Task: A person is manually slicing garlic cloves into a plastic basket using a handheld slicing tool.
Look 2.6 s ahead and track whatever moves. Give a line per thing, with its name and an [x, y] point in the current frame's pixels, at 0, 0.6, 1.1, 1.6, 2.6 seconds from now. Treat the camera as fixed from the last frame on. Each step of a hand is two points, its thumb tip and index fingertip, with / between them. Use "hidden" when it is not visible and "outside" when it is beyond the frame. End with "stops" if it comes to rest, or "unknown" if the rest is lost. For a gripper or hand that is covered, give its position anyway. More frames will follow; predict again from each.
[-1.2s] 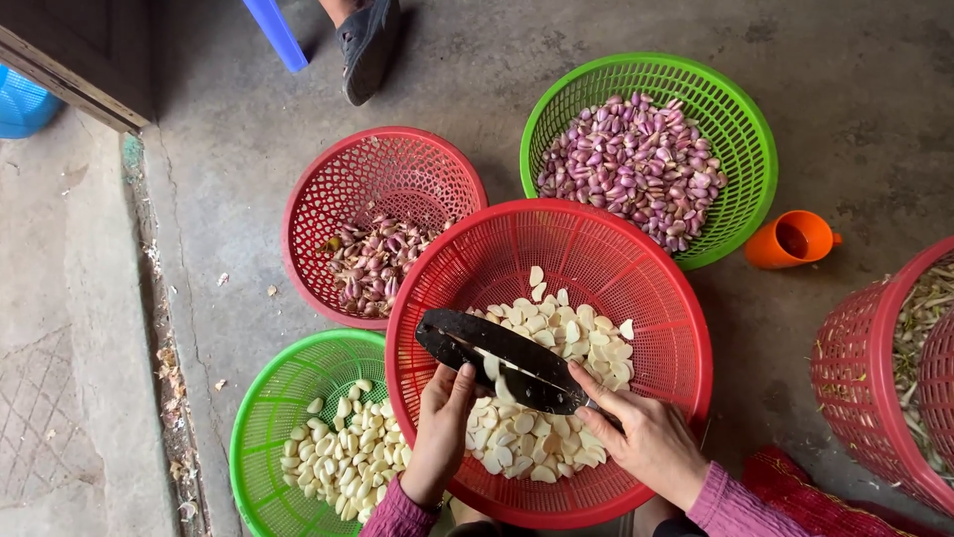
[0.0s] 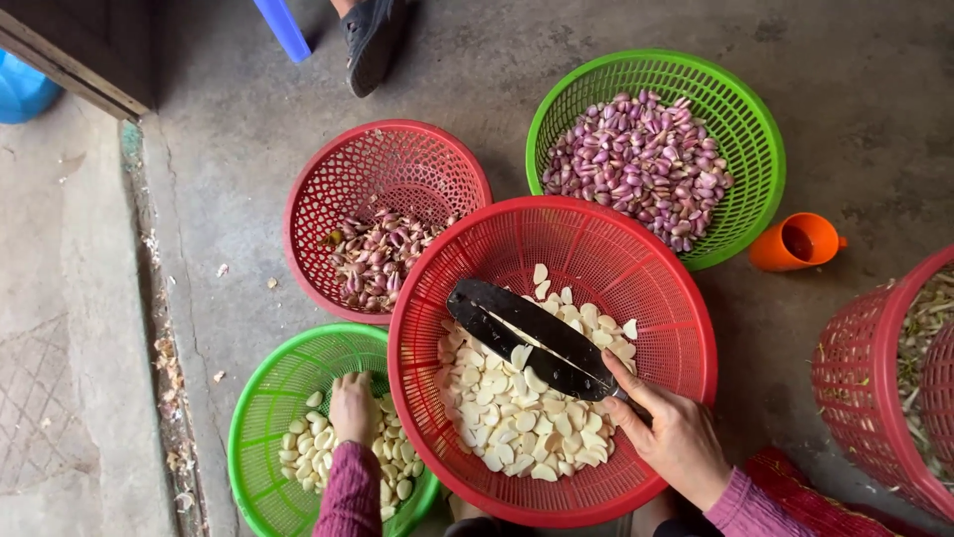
black handheld slicer: [531, 340] [486, 372] [505, 353] [509, 360] [516, 364]
peeled garlic clove: hidden [480, 394] [503, 374] [496, 377] [498, 381]
left hand: [360, 386]/[368, 375] [465, 369]/[465, 353] [493, 387]/[494, 379] [485, 370]/[495, 381] [485, 371]/[491, 357]
right hand: [610, 410]/[608, 357] [574, 430]/[563, 376] [587, 420]/[579, 366] [590, 418]/[586, 365] [595, 420]/[589, 369]

